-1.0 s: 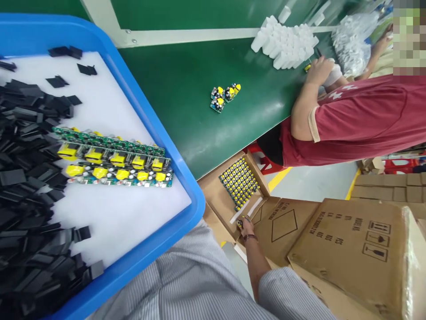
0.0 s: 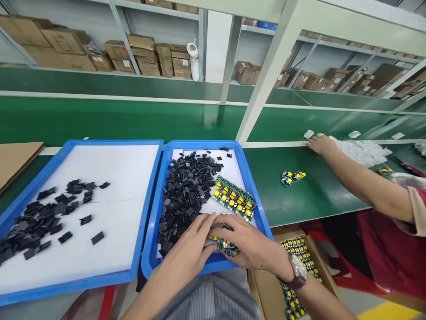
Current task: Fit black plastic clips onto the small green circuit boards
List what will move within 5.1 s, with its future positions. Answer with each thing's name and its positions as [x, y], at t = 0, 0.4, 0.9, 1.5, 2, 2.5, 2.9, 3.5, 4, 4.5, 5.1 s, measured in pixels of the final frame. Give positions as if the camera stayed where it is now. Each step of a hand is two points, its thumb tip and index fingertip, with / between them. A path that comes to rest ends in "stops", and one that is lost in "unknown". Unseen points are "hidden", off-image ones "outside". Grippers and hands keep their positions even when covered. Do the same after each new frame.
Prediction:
strip of green circuit boards: [234, 204] [234, 204] [231, 200] [235, 205] [216, 191] [215, 211] [218, 201] [217, 203] hidden hidden hidden
strip of green circuit boards: [235, 196] [235, 196] [232, 191] [231, 184] [226, 178] [226, 178] [226, 178] [226, 178] [226, 178] [226, 178] [223, 175]
left hand: [210, 242]/[217, 212] [214, 240]/[223, 218] [220, 205]/[226, 203] [223, 197]/[223, 199] [203, 189]/[206, 188] [220, 198]/[220, 207] [226, 203]/[227, 197] [231, 218]/[229, 191] [223, 185]/[220, 181] [225, 178]/[233, 189] [242, 218]/[246, 203]
right hand: [226, 252]/[208, 233] [235, 236]/[231, 205] [237, 197]/[232, 182] [231, 195]/[231, 180] [231, 185]/[224, 170] [227, 206]/[224, 199] [227, 200]/[224, 194] [234, 213]/[232, 194] [230, 203]/[225, 197] [223, 214]/[216, 204] [233, 187]/[233, 179]

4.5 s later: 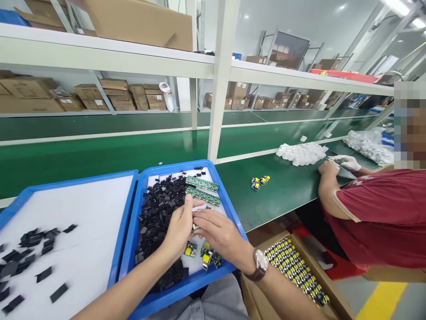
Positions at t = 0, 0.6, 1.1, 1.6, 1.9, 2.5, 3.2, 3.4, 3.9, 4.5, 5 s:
bunch of small green circuit boards: [208, 256] [208, 256] [208, 256] [208, 256] [208, 256] [208, 256] [208, 256] [208, 256] [208, 256] [208, 256] [211, 245]
strip of green circuit boards: [203, 196] [199, 193] [203, 190] [198, 206] [203, 201] [208, 211] hidden hidden hidden hidden hidden
strip of green circuit boards: [202, 184] [202, 184] [202, 184] [202, 184] [202, 184] [202, 184] [202, 184] [202, 184] [200, 186] [208, 181] [213, 184]
left hand: [194, 195]/[207, 205] [220, 231]/[222, 215] [198, 196]/[200, 194] [202, 211]/[200, 200] [209, 204]/[209, 200] unknown
right hand: [197, 228]/[188, 220] [210, 203]/[209, 195] [212, 192]/[206, 185] [211, 201]/[209, 197] [212, 199]/[210, 195] [209, 216]/[202, 201] [201, 223]/[192, 218] [202, 220]/[192, 212] [211, 192]/[207, 185] [213, 186]/[211, 184] [223, 282]/[206, 240]

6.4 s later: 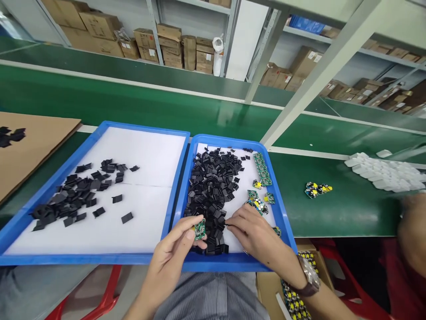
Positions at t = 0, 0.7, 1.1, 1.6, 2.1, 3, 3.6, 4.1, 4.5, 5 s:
small green circuit board: [199, 230] [226, 239] [231, 244] [236, 250] [236, 246] [232, 250] [228, 255] [305, 197] [310, 199] [319, 202]
black plastic clip: [225, 223] [235, 240] [236, 244] [232, 250] [231, 248] [229, 248] [226, 250] [303, 197] hidden hidden
small green circuit board: hidden hidden hidden hidden hidden hidden hidden hidden [250, 241] [198, 228]
left hand: [194, 232]/[201, 219] [226, 252]/[226, 226] [227, 257]/[226, 234] [229, 262]/[231, 245] [226, 259]/[231, 246] [224, 256]/[231, 240] [225, 256]/[232, 243] [229, 243]/[237, 231] [254, 250]/[255, 244] [201, 232]/[202, 221]
right hand: [230, 226]/[224, 227] [239, 242]/[235, 240] [241, 247]/[239, 246] [235, 255]/[236, 255] [236, 251]/[234, 253] [233, 251]/[228, 246] [225, 269]/[226, 259] [310, 197]/[306, 198] [302, 197]/[297, 197] [233, 231]/[224, 227]

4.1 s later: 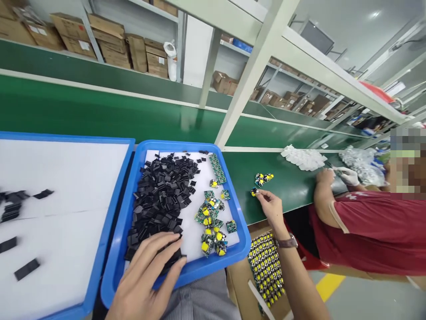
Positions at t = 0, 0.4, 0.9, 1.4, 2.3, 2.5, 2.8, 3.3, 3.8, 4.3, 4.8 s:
small green circuit board: hidden [208, 245] [134, 258] [108, 304] [164, 259] [166, 255] [172, 257] [177, 260] [183, 253] [188, 251] [184, 256]
black plastic clip: hidden hidden hidden [184, 245] [183, 247] [192, 250] [191, 253] [187, 255] stops
left hand: [181, 260]/[187, 244] [212, 257]/[212, 251] [143, 259]/[144, 245] [144, 276]/[162, 256] [173, 258]/[182, 245] [174, 262]/[172, 232] [180, 269]/[178, 237] [181, 274]/[178, 250] [180, 270]/[183, 250] stops
right hand: [258, 190]/[257, 192] [250, 192]/[248, 192] [191, 243]/[181, 242] [186, 253]/[189, 249] [188, 252]/[179, 248] [194, 250]/[189, 252] [195, 253]/[190, 254] [193, 256]/[187, 254] [192, 258]/[187, 258] [194, 256]/[187, 261] [190, 255]/[184, 255]

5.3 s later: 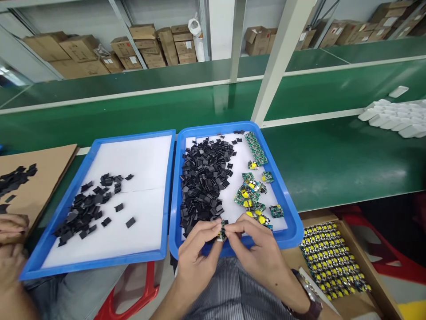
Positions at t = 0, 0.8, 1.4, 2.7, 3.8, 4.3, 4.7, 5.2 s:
small green circuit board: [221, 232] [224, 236] [233, 234] [307, 162] stops
black plastic clip: [224, 230] [225, 232] [234, 233] hidden hidden hidden hidden hidden
small green circuit board: hidden hidden hidden [195, 228] [225, 225] [224, 231] stops
left hand: [218, 238]/[224, 230] [224, 240]/[225, 226] [230, 240]/[234, 225] [198, 232]/[195, 216] [222, 233]/[224, 218] [226, 241]/[226, 221] [226, 240]/[228, 227] [228, 242]/[229, 226]
right hand: [231, 233]/[224, 236] [231, 244]/[223, 231] [235, 245]/[235, 234] [226, 227]/[227, 226] [235, 225]/[231, 220] [233, 231]/[230, 232] [234, 232]/[232, 237] [234, 232]/[230, 237]

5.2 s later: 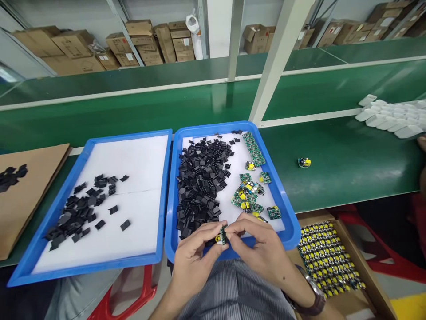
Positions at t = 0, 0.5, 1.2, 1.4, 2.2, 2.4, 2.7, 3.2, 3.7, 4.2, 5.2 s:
small green circuit board: [222, 236] [222, 238] [222, 238] [223, 237] [221, 236] [221, 237] [221, 237] [219, 237] [221, 235] [222, 240] [225, 246]

